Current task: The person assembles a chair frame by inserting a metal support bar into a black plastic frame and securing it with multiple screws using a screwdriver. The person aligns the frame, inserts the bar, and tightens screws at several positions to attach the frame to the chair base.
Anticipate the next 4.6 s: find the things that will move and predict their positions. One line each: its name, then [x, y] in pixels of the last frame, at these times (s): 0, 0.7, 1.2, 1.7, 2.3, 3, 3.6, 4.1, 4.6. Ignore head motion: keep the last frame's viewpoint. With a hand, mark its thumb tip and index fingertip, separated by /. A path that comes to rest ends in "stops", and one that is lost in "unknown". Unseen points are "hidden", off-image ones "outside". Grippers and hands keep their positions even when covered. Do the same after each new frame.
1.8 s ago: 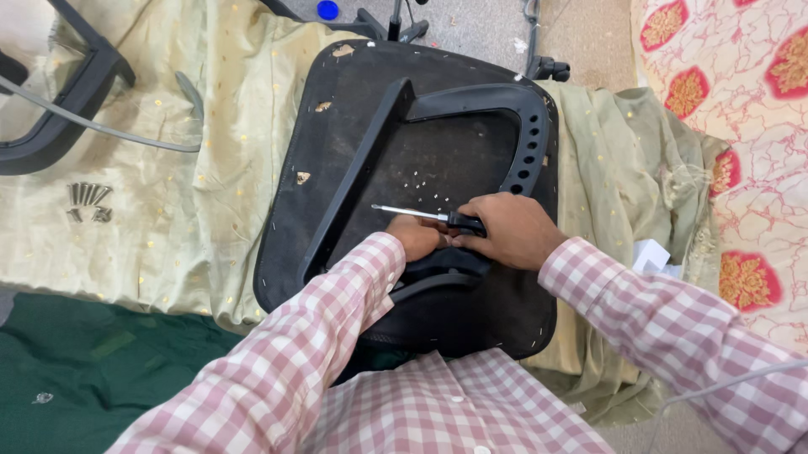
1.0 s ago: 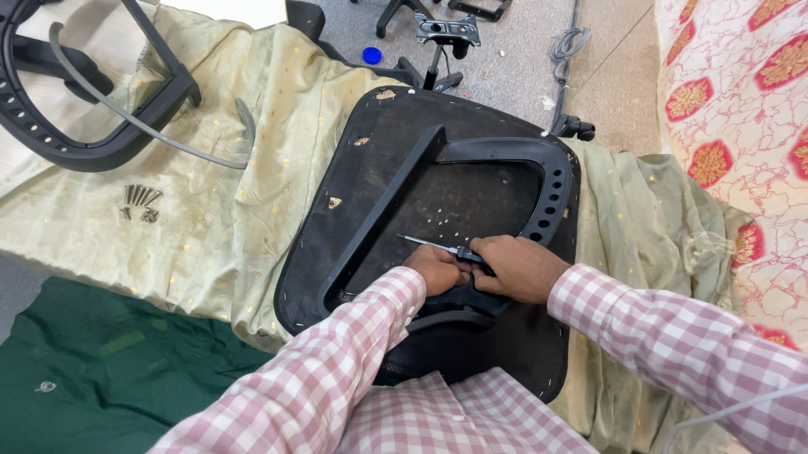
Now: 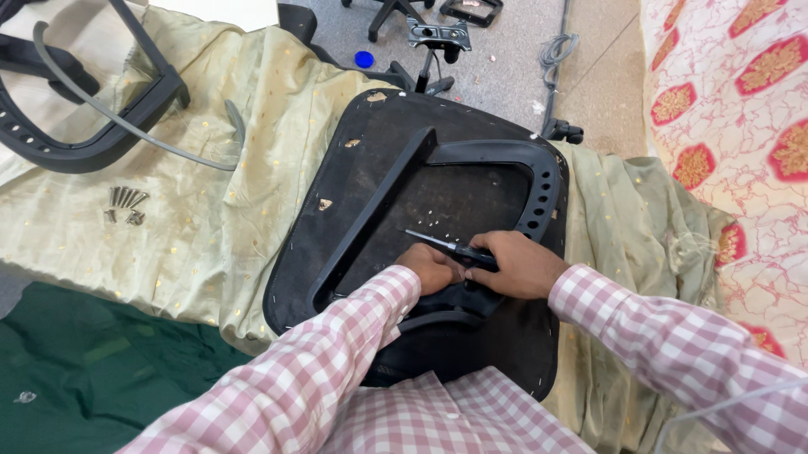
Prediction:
black-handled screwdriver: [460, 250] [498, 225] [487, 235] [475, 229] [469, 227] [440, 218] [453, 215] [475, 216] [462, 231]
black plastic armrest frame with holes: [542, 199] [505, 272] [502, 280] [501, 281] [501, 279] [503, 274] [507, 276] [506, 277] [496, 287]
right hand: [468, 273]/[470, 247] [502, 226]/[510, 171] [488, 244]/[486, 199] [473, 239]/[467, 195] [462, 244]/[450, 198] [445, 233]/[443, 212] [467, 244]/[464, 217] [456, 231]/[485, 195] [450, 252]/[450, 215]

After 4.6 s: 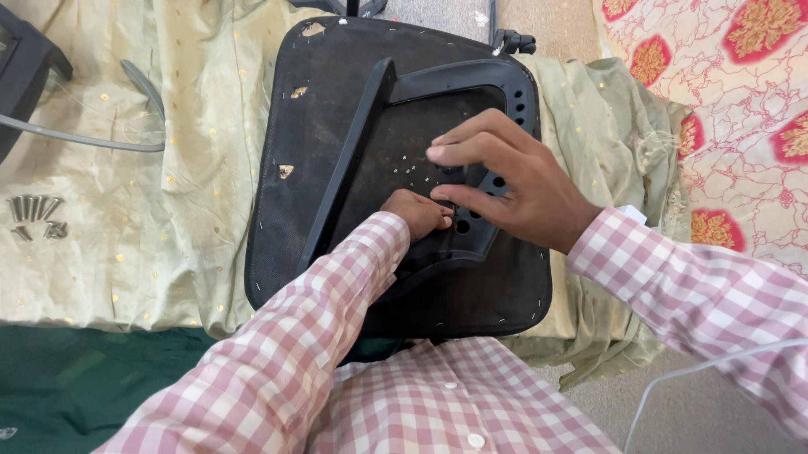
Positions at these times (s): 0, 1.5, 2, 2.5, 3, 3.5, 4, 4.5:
black-handled screwdriver: [453, 174] [547, 137] [600, 129] [607, 125] [604, 136] [609, 128] [635, 100] [652, 102]
black plastic armrest frame with holes: [477, 219] [509, 176] stops
tiny silver screw: hidden hidden [496, 137] [509, 133] [535, 131] [536, 118] [526, 101] [549, 115]
left hand: [448, 221]/[452, 216] [458, 188]/[454, 159] [491, 135]/[489, 145] [503, 131]/[503, 130] [530, 134]/[524, 124] [529, 120]/[526, 113] [517, 103]/[518, 105] [546, 123]/[541, 111]
right hand: [441, 199]/[439, 158] [569, 127]/[622, 106] [656, 122]/[692, 117] [666, 114]/[701, 111] [665, 112]/[656, 131] [673, 112]/[673, 132] [659, 89]/[725, 87] [682, 81]/[742, 83]

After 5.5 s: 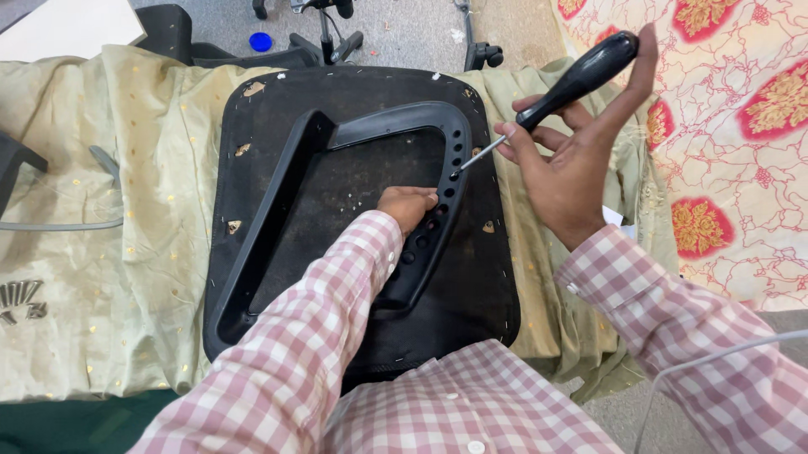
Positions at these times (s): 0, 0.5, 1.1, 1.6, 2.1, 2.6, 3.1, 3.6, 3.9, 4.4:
black-handled screwdriver: [543, 108] [452, 121] [438, 127] [408, 133] [399, 137] [386, 143] [389, 143] [389, 132] [402, 130] [411, 129]
left hand: [435, 197]/[441, 191] [440, 205]/[445, 199] [440, 204]/[441, 207] [443, 204]/[439, 206] stops
right hand: [514, 123]/[647, 50] [443, 144]/[489, 58] [432, 153]/[453, 60] [400, 135]/[404, 69] [377, 115]/[377, 94] [363, 121]/[364, 98] [366, 134]/[367, 104] [388, 146]/[373, 92] [399, 154]/[392, 82] [421, 144]/[396, 80]

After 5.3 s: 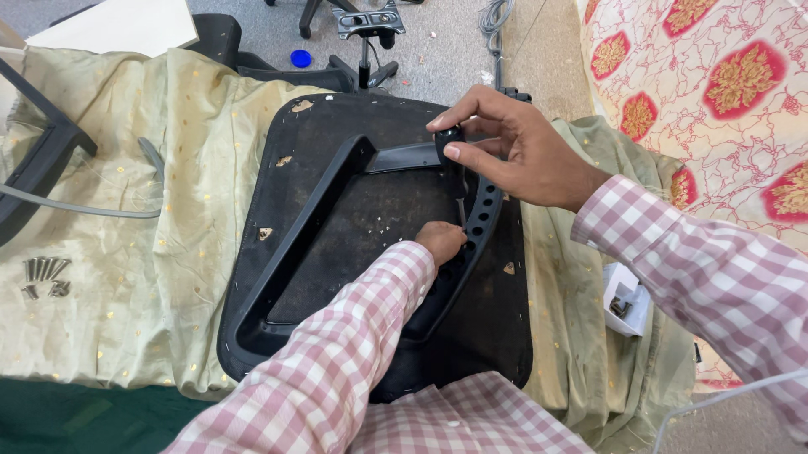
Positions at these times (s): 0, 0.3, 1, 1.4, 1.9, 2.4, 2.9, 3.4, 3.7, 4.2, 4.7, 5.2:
black-handled screwdriver: [454, 170] [456, 166] [476, 154] [472, 158] [460, 175] [457, 170] [455, 169] [469, 162] [472, 172] [461, 194] [493, 179] [526, 158]
black plastic armrest frame with holes: [477, 233] [479, 230] [478, 228] [475, 229] [476, 229] [475, 230] [475, 227] [472, 231] [478, 250] stops
tiny silver screw: hidden hidden hidden hidden hidden hidden hidden hidden hidden hidden [419, 217] [436, 207]
left hand: [464, 234]/[467, 234] [464, 231]/[466, 233] [463, 235]/[464, 222] [463, 232]/[465, 222] [463, 233]/[464, 221] [462, 230]/[461, 231] [461, 232]/[457, 235] [459, 233]/[465, 231] [419, 256]/[419, 246] [407, 245]/[399, 235] [416, 229]/[408, 226] [436, 210]/[435, 213]
right hand: [451, 155]/[442, 134] [456, 151]/[437, 126] [484, 133]/[480, 105] [480, 138]/[475, 109] [469, 167]/[457, 145] [447, 172]/[459, 137] [454, 188]/[450, 134] [452, 176]/[471, 115] [467, 168]/[514, 119] [460, 184]/[504, 141] [507, 169]/[562, 135] [548, 149]/[601, 102]

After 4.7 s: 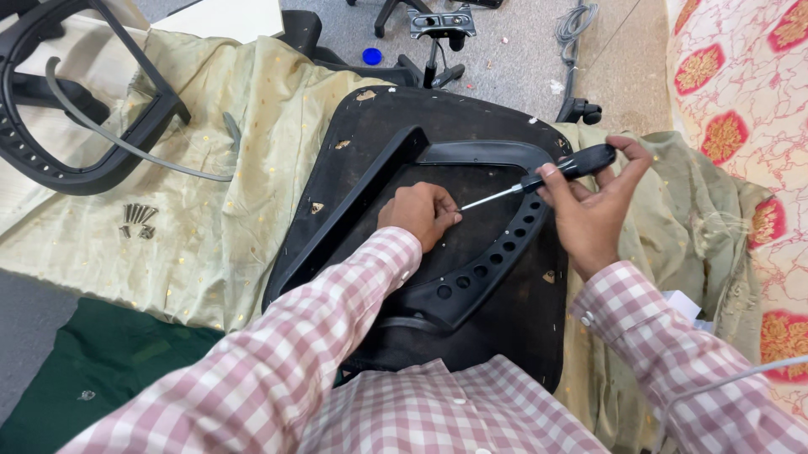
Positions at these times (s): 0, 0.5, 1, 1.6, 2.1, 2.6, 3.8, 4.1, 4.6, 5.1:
black-handled screwdriver: [535, 180] [569, 162] [570, 154] [588, 131] [645, 142] [573, 120] [529, 115] stops
tiny silver screw: [460, 211] [476, 200] [482, 216] [500, 191] [548, 188] [526, 171] [519, 169] stops
left hand: [456, 221]/[449, 219] [476, 202]/[475, 206] [478, 221]/[478, 223] [497, 199]/[498, 195] [526, 208]/[523, 195] [511, 183]/[518, 193] stops
right hand: [550, 172]/[609, 143] [592, 154]/[651, 112] [584, 148]/[634, 75] [576, 147]/[686, 77] [630, 154]/[739, 111] [564, 133]/[626, 79] [512, 108]/[541, 77] [511, 82]/[531, 58] [504, 113]/[524, 69] [526, 128]/[535, 70]

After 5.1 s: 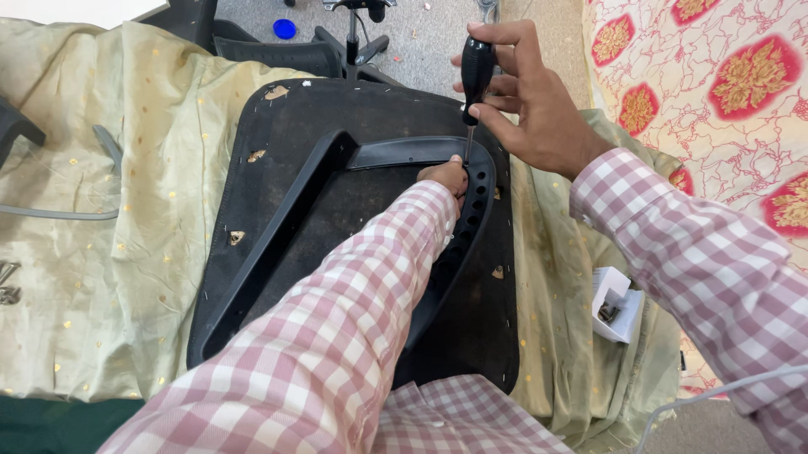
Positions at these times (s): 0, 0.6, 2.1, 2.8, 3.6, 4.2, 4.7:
black-handled screwdriver: [473, 96] [468, 87] [494, 96] [471, 92] [499, 239] [466, 196] [513, 201]
black plastic armrest frame with holes: [475, 221] [472, 220] [474, 213] [466, 214] [455, 260] stops
left hand: [457, 154]/[468, 168] [456, 153]/[462, 170] [456, 153]/[448, 171] [448, 153]/[457, 161] [353, 225]/[344, 199] [370, 227]/[368, 222] [400, 208]/[400, 204]
right hand: [474, 110]/[481, 39] [460, 110]/[474, 25] [474, 110]/[518, 31] [456, 117]/[478, 32] [507, 235]/[572, 204] [462, 203]/[534, 158] [513, 207]/[599, 174]

